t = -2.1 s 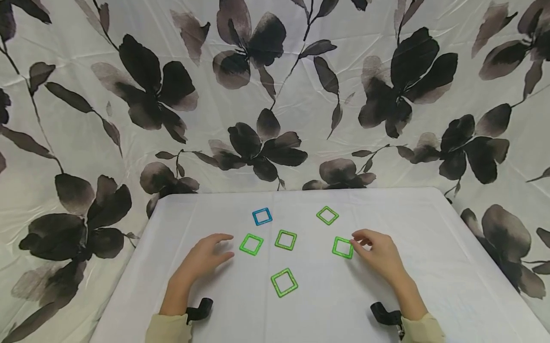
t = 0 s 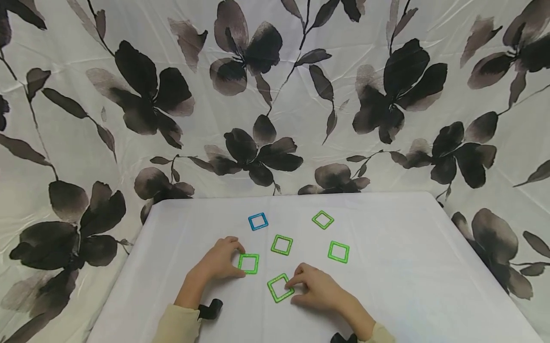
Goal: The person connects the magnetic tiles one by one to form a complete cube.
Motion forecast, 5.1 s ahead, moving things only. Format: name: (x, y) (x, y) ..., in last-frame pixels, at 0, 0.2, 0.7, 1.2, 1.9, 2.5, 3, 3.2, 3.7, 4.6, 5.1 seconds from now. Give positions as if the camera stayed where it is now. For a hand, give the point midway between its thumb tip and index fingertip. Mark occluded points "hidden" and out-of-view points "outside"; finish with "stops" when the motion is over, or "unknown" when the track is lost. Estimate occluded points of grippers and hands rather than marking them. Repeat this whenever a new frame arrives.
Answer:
bright green square magnetic tile: (248, 264) (249, 264) (251, 266) (253, 265) (254, 264) (256, 264) (258, 264) stops
green and red square magnetic tile: (280, 288) (281, 287) (284, 285) (290, 267) (288, 277) (290, 272) (284, 261) (279, 256) (266, 249) (260, 249) (260, 249)
right hand: (281, 293) (281, 295) (281, 291) (286, 261) (285, 273) (289, 269) (282, 259) (277, 254) (264, 246) (258, 245) (257, 246)

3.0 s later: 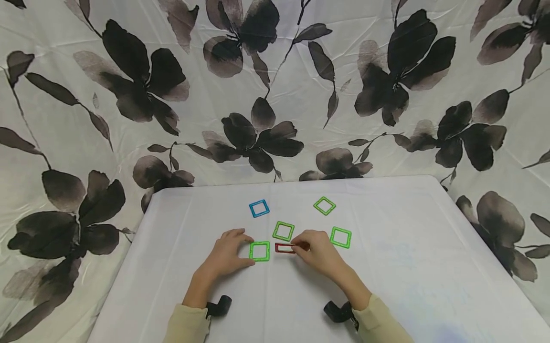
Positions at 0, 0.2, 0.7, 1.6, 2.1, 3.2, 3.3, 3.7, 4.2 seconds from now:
green and red square magnetic tile: (285, 249) (280, 244) (267, 237) (261, 237) (261, 237) (261, 239) (261, 240) (258, 245) (259, 247)
right hand: (283, 246) (278, 242) (265, 234) (258, 233) (258, 234) (258, 235) (258, 235) (255, 238) (255, 240)

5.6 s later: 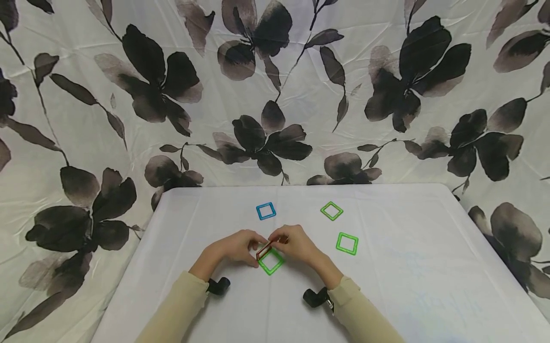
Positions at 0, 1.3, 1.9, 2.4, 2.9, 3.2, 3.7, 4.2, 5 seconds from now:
green and red square magnetic tile: (286, 235) (286, 235) (286, 235) (286, 235) (286, 235) (290, 236) (293, 238) (291, 239) (279, 246)
right hand: (263, 241) (281, 240) (325, 240) (339, 246) (296, 242) (284, 245) (285, 245) (285, 236) (274, 242)

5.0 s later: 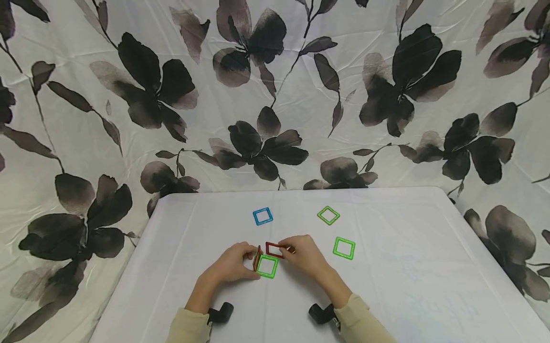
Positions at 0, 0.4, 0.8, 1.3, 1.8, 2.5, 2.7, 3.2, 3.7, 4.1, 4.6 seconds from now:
green and red square magnetic tile: (257, 258) (258, 259) (257, 259) (257, 259) (257, 262) (260, 265) (260, 266) (262, 269) (263, 273) stops
green and red square magnetic tile: (275, 251) (270, 252) (270, 252) (269, 252) (268, 254) (267, 253) (266, 254) stops
right hand: (270, 246) (267, 248) (265, 249) (264, 250) (265, 249) (267, 248) (266, 247) (265, 245) (262, 246) (270, 240) (306, 214)

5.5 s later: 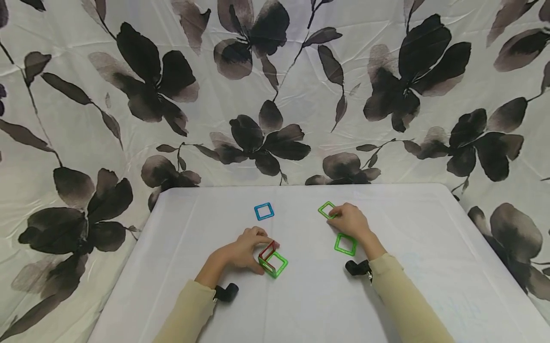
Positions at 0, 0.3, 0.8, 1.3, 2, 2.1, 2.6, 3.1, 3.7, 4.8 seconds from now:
green and red square magnetic tile: (328, 211) (330, 212) (328, 214) (315, 225) (290, 242) (288, 244) (284, 246) (283, 246) stops
right hand: (320, 217) (321, 218) (323, 216) (312, 225) (290, 241) (288, 242) (281, 243) (281, 244) (278, 242) (277, 240)

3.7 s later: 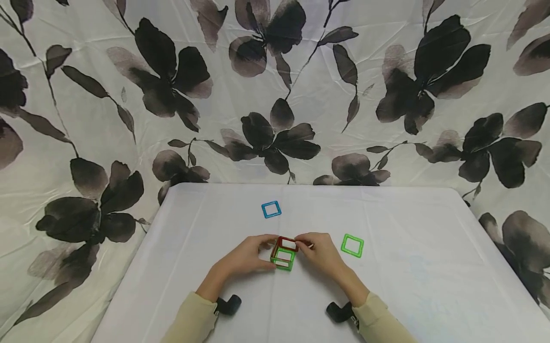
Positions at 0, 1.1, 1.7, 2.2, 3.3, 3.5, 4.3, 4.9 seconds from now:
green and red square magnetic tile: (281, 263) (283, 263) (284, 263) (284, 262) (283, 265) (284, 266) (291, 264) (293, 264)
right hand: (286, 241) (284, 239) (285, 238) (308, 230) (289, 244) (288, 241) (338, 242) (349, 253)

